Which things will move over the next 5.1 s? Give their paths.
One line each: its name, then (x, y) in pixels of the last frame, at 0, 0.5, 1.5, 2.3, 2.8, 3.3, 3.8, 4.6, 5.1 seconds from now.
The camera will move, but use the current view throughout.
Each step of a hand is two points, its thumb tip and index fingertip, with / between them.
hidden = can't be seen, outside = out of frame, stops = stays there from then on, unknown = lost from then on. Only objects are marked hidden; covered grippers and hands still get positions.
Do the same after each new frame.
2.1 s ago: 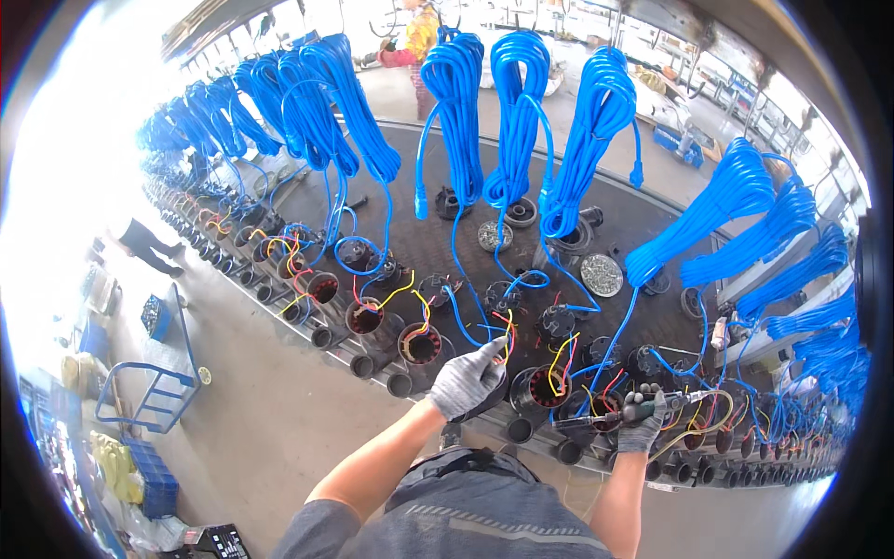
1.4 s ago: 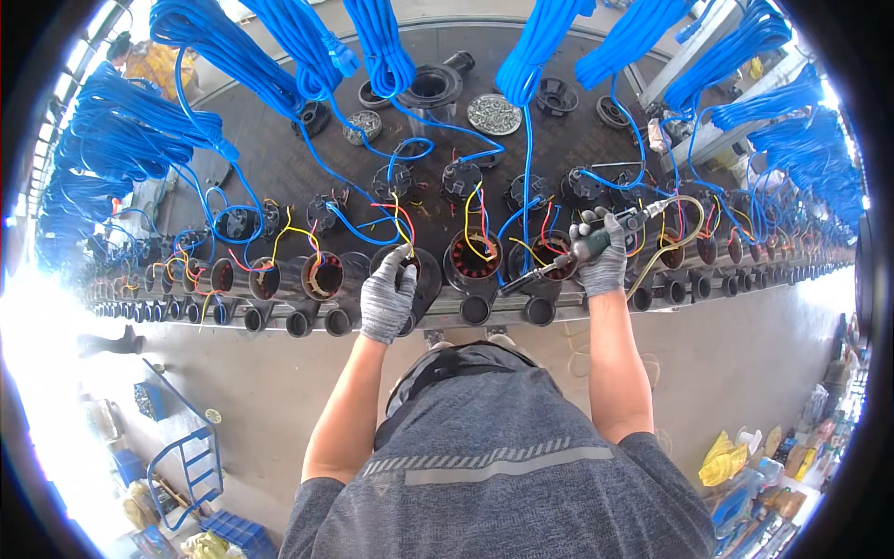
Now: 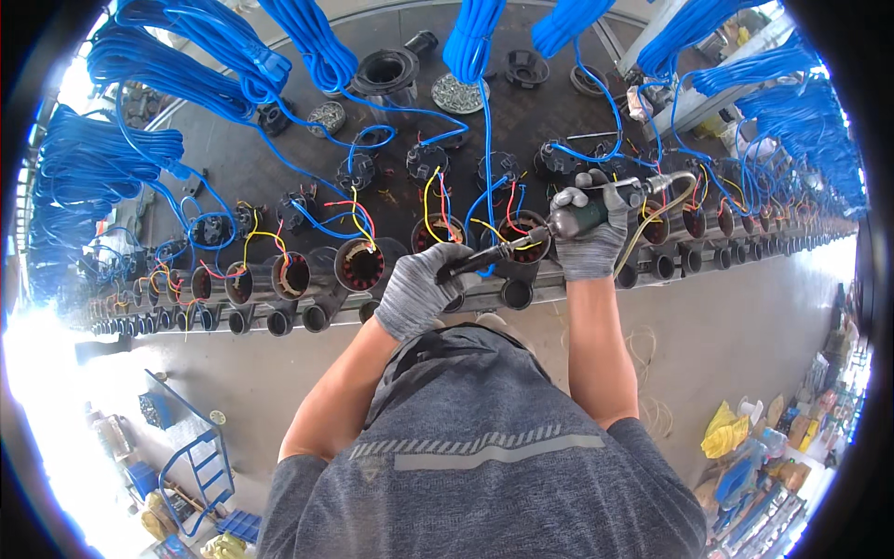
green pneumatic screwdriver: (584, 215) (582, 215) (486, 109) (388, 110) (398, 129) (418, 127) (392, 139) (413, 101) (423, 113)
black pump cap with blue cord: (426, 162) (426, 162) (426, 162) (432, 185) (424, 184) (424, 196) (423, 187) (422, 172) (425, 178)
left hand: (478, 283)/(469, 252) (454, 244)/(459, 281) (402, 169)/(419, 151) (432, 179)/(429, 165) (441, 185)/(437, 147) (428, 200)/(434, 169) (434, 172)/(437, 142) (416, 196)/(426, 151) (427, 189)/(436, 149)
right hand: (612, 188)/(595, 175) (619, 196)/(614, 173) (458, 78)/(463, 79) (359, 136)/(371, 117) (376, 154)/(373, 142) (391, 152)/(390, 137) (375, 163)/(362, 141) (386, 121)/(388, 106) (400, 124)/(400, 110)

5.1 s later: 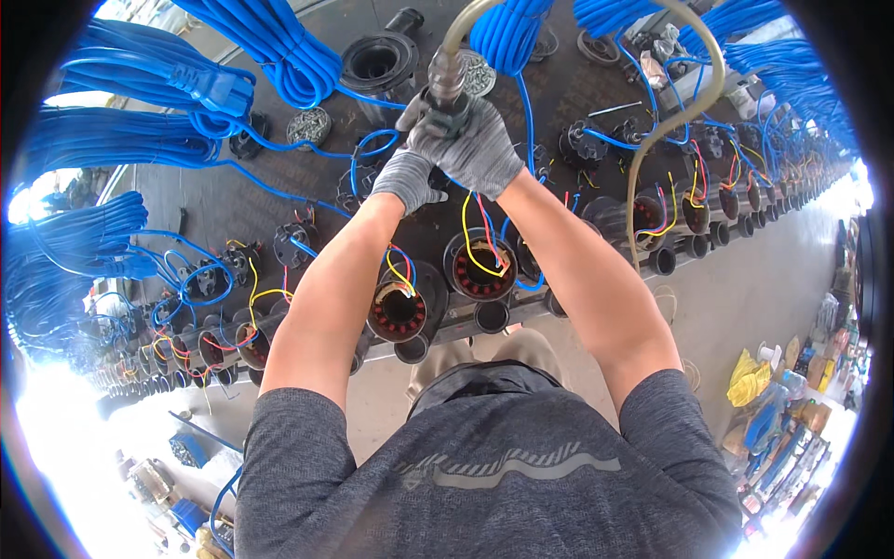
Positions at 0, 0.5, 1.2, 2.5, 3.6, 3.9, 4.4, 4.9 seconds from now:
green pneumatic screwdriver: (444, 116) (458, 100) (437, 105) (436, 109) (530, 62) (632, 96) (496, 76) (442, 72)
left hand: (440, 190)/(444, 143) (440, 198)/(439, 148) (441, 198)/(443, 147) (445, 204)/(451, 155) (443, 199)/(451, 152) (444, 199)/(453, 151) (452, 174)/(445, 142) (442, 170)/(450, 148)
right hand: (416, 133)/(412, 114) (426, 128)/(415, 100) (404, 135)/(403, 114) (409, 134)/(403, 109) (476, 79)/(468, 38) (626, 74)/(624, 31) (452, 67)/(459, 53) (401, 88)/(411, 79)

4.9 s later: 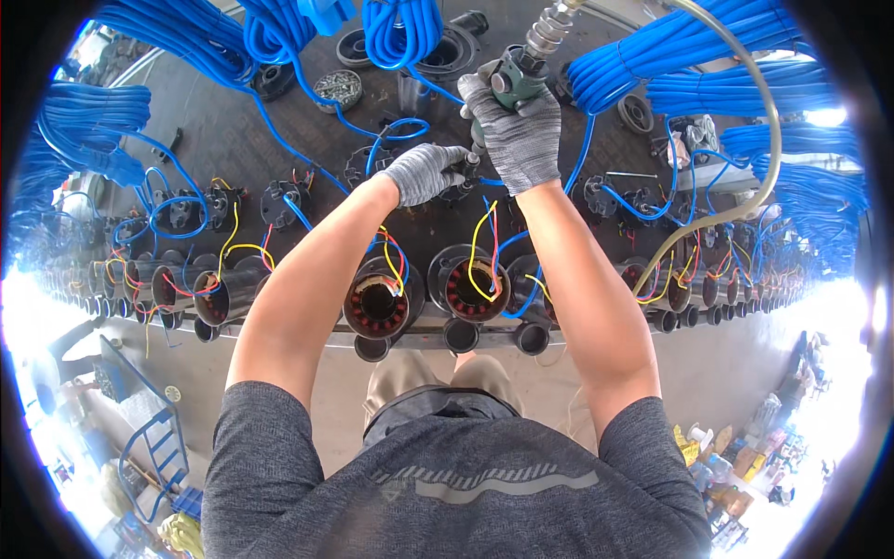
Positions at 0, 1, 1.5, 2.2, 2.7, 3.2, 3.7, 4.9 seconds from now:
green pneumatic screwdriver: (510, 87) (498, 124) (511, 124) (520, 130) (521, 120) (524, 144) (520, 131) (490, 99)
left hand: (459, 179)/(474, 160) (461, 193)/(469, 164) (435, 200)/(463, 156) (440, 206)/(465, 159) (445, 210)/(455, 150) (445, 211)/(455, 150) (444, 213)/(453, 152) (452, 214)/(458, 152)
right hand: (465, 85)/(477, 81) (456, 152)/(452, 133) (470, 149)/(467, 129) (481, 129)/(484, 121) (478, 121)/(476, 110) (467, 139)/(472, 123) (479, 122)/(486, 115) (461, 108)/(460, 91)

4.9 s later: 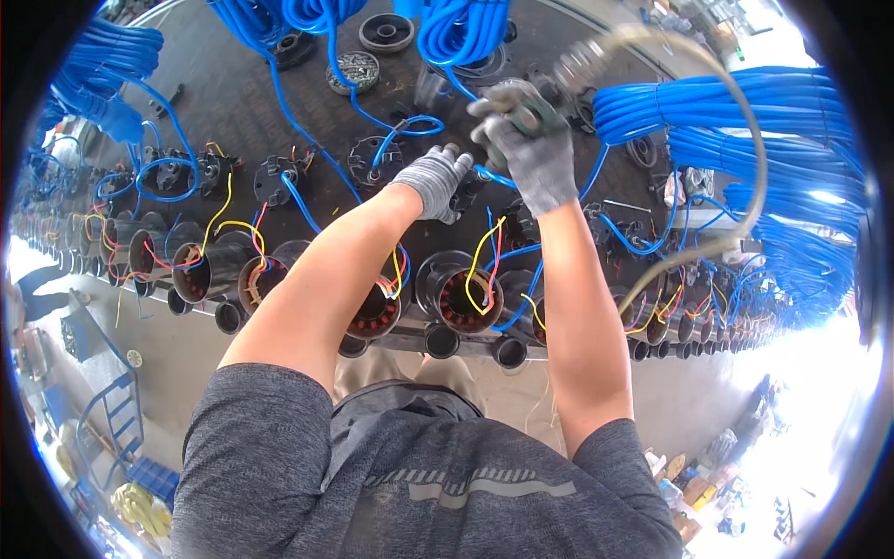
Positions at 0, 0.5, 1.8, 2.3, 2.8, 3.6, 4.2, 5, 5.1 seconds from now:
green pneumatic screwdriver: (520, 115) (623, 217) (720, 389) (724, 275) (653, 201) (615, 196) (620, 202) (578, 175) (593, 191)
black pump cap with blue cord: (462, 187) (463, 190) (437, 171) stops
black pump cap with blue cord: (524, 221) (524, 221) (524, 221) (524, 221) (538, 222) (510, 214) (504, 219) (494, 234) (482, 231)
left hand: (449, 218)/(465, 156) (452, 217)/(467, 155) (654, 384)/(634, 380) (562, 207)/(570, 194) (552, 221)/(560, 222) (514, 200)/(523, 193) (506, 198)/(521, 191) (521, 227)/(524, 202) (495, 230)/(494, 209)
right hand: (489, 117)/(490, 100) (567, 179)/(580, 168) (740, 396)/(757, 380) (714, 265)/(723, 253) (628, 187)/(639, 181) (586, 204)/(595, 183) (595, 209)/(598, 188) (553, 194)/(555, 176) (566, 197)/(572, 177)

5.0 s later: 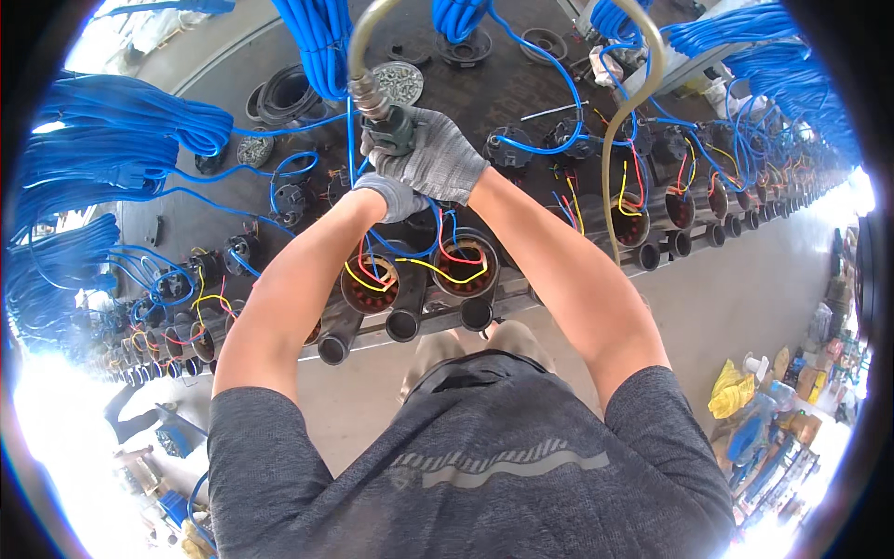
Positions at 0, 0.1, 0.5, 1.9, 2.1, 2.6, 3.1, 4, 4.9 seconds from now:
green pneumatic screwdriver: (390, 129) (412, 131) (399, 115) (435, 120) (433, 119) (424, 131) (444, 117) (409, 97) (428, 132)
black pump cap with blue cord: (422, 210) (422, 210) (416, 205) (441, 185) (440, 186) (438, 191) (436, 194) (444, 183) (432, 193)
left hand: (434, 192)/(431, 167) (424, 206)/(420, 186) (420, 205)/(406, 188) (443, 161)/(455, 136) (444, 171)/(456, 143) (436, 201)/(447, 165) (430, 204)/(442, 174) (441, 203)/(443, 162) (446, 186)/(446, 151)
right hand: (378, 160)/(363, 146) (383, 156)/(380, 135) (371, 142)/(368, 120) (407, 149)/(400, 130) (405, 143)/(402, 122) (393, 162)/(392, 135) (402, 143)/(406, 120) (379, 128)/(380, 113) (396, 161)/(395, 135)

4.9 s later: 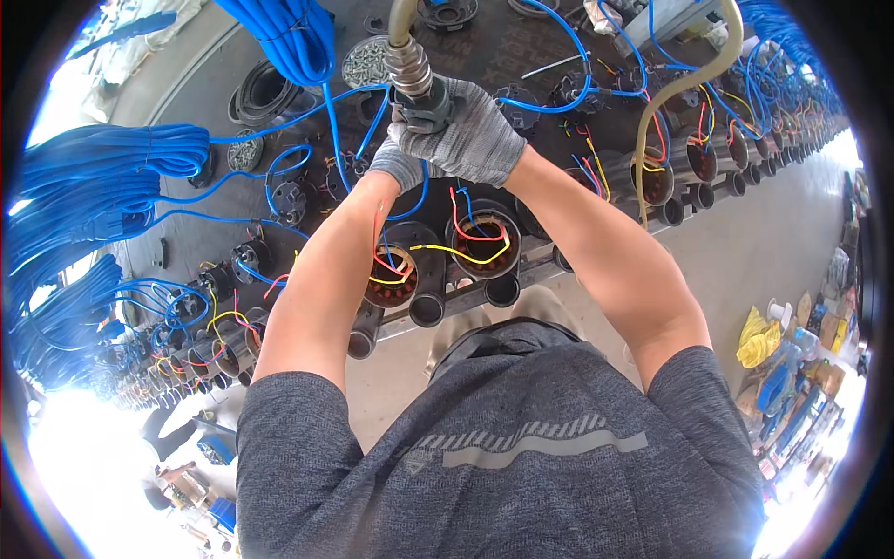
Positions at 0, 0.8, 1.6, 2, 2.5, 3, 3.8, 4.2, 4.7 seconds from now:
green pneumatic screwdriver: (423, 106) (423, 93) (426, 106) (421, 93) (429, 85) (422, 76) (377, 68) (411, 73) (387, 96)
black pump cap with blue cord: (439, 168) (444, 164) (440, 173) (438, 178) (439, 180) (443, 172) (429, 181) (423, 190) hidden
left hand: (451, 158)/(447, 121) (450, 153)/(441, 109) (437, 174)/(440, 125) (434, 188)/(433, 128) (446, 191)/(445, 130) (443, 193)/(440, 151) (445, 173)/(448, 155) (444, 150)/(450, 150) (432, 144)/(438, 138)
right hand: (393, 143)/(387, 115) (392, 125)/(393, 100) (410, 149)/(399, 133) (404, 131)/(385, 104) (407, 118)/(401, 90) (404, 115)/(389, 88) (380, 96)/(365, 81) (395, 100)/(398, 76) (382, 109)/(376, 98)

